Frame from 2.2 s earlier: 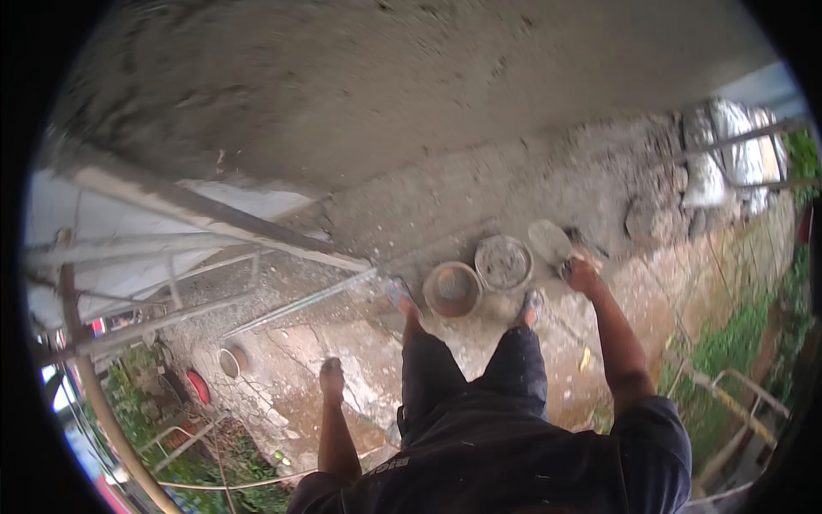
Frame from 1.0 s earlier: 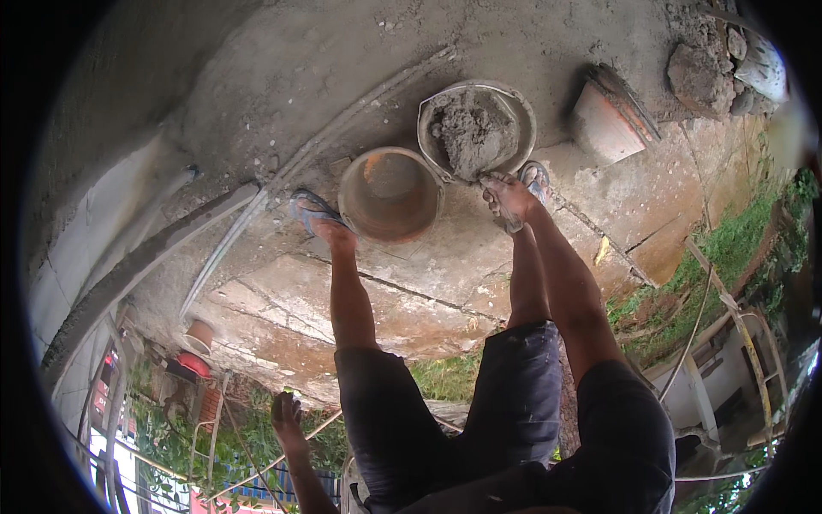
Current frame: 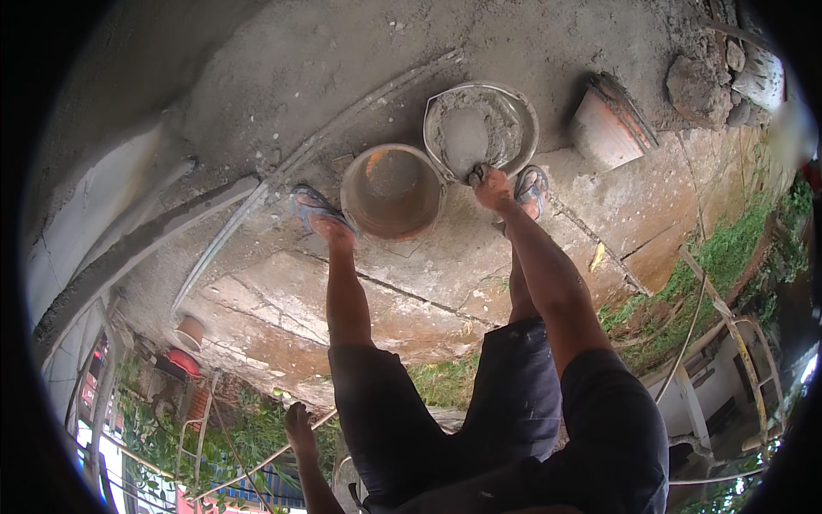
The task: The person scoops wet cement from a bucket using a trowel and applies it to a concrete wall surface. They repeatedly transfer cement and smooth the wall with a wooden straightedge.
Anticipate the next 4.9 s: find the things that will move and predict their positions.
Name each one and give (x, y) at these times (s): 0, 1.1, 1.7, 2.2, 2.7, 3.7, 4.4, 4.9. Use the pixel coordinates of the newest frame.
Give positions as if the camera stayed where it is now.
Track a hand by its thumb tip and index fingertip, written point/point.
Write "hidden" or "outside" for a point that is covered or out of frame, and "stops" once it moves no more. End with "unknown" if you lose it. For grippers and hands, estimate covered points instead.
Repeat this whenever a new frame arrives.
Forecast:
left hand: (299, 413)/(299, 406) (286, 373)/(285, 359) (239, 401)/(245, 385) unknown

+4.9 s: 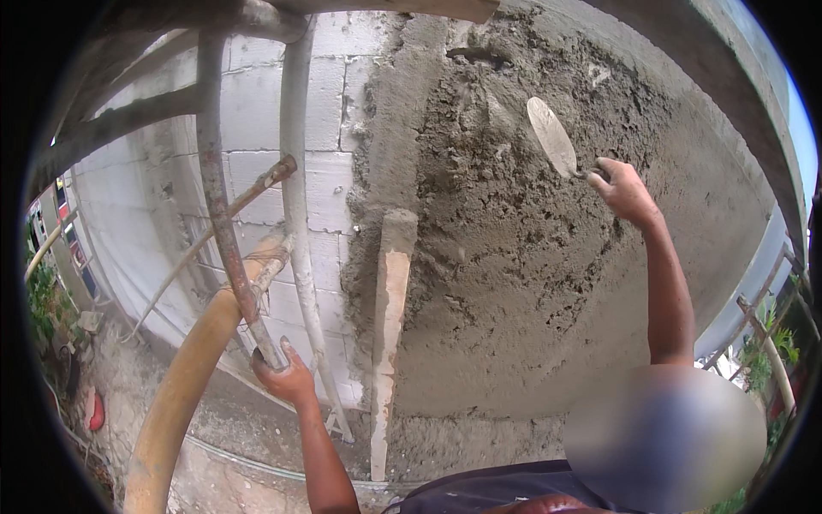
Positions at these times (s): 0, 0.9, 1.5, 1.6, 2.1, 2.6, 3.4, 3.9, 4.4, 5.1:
steel trowel with oval blade and wooden handle: (557, 145) (514, 127) (564, 165) (515, 122) (545, 180) (485, 137) (527, 112) (461, 173) (494, 207) hidden
left hand: (284, 342)/(257, 349) (277, 345)/(251, 353) (282, 342)/(257, 349) (279, 344)/(255, 351) (273, 346)/(251, 356) (274, 344)/(252, 353) (273, 343)/(251, 354) (274, 344)/(250, 356) (278, 342)/(254, 353) (426, 270)/(420, 258)
right hand: (593, 177)/(596, 181) (536, 163)/(542, 168) (570, 200)/(573, 207) (534, 155)/(537, 165) (574, 208)/(575, 209) (512, 161)/(515, 163) (530, 146)/(530, 156) (497, 188)/(498, 184) (527, 228)/(528, 228) outside

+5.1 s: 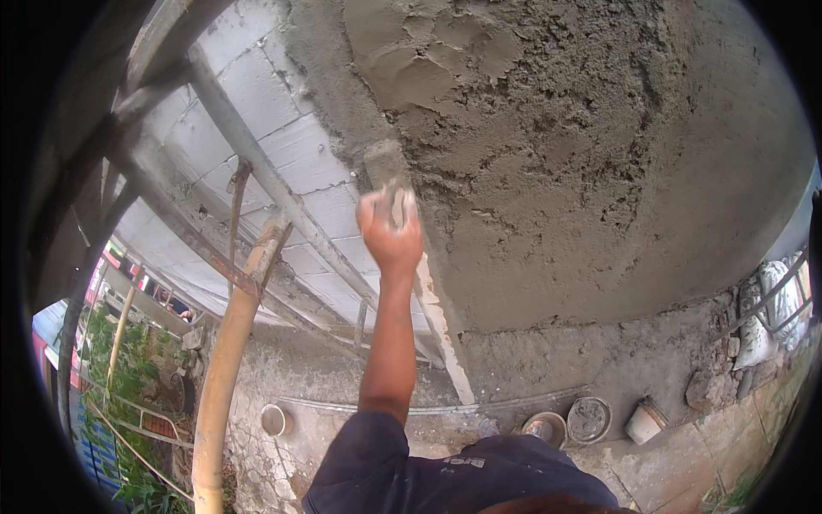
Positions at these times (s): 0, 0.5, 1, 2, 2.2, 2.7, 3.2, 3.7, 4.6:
steel trowel with oval blade and wooden handle: hidden hidden outside (576, 435) (580, 432) (587, 428) (613, 403) (685, 269) (600, 269)
left hand: (409, 197)/(398, 187) (423, 63)/(414, 52) (440, 133)/(424, 123) (430, 489)/(421, 491) (429, 487)/(419, 487) (419, 486)/(410, 487) (424, 451)/(412, 450) (386, 421)/(377, 419) (372, 367)/(356, 360)
right hand: (613, 476)/(617, 477) (624, 451)/(625, 454) (597, 507)/(595, 513) (586, 450)/(588, 447) (579, 446)/(581, 442) (585, 442)/(585, 442) (609, 426)/(609, 423) (671, 280)/(660, 263) (590, 319)/(600, 318)

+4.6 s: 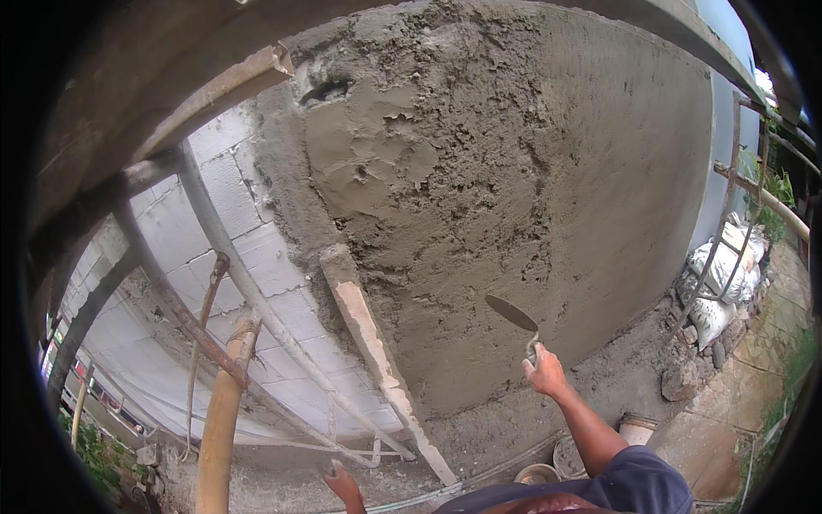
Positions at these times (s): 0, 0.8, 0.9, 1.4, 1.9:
steel trowel with oval blade and wooden handle: (519, 319) (432, 24) (415, 25) (513, 209) (425, 297)
left hand: (339, 466)/(322, 463) (290, 420)/(280, 426) (292, 420)/(284, 427) (292, 420)/(284, 425) (292, 410)/(279, 416)
right hand: (524, 358)/(533, 356) (398, 30)/(397, 36) (385, 26)/(375, 29) (427, 155)/(448, 159) (406, 354)/(416, 336)

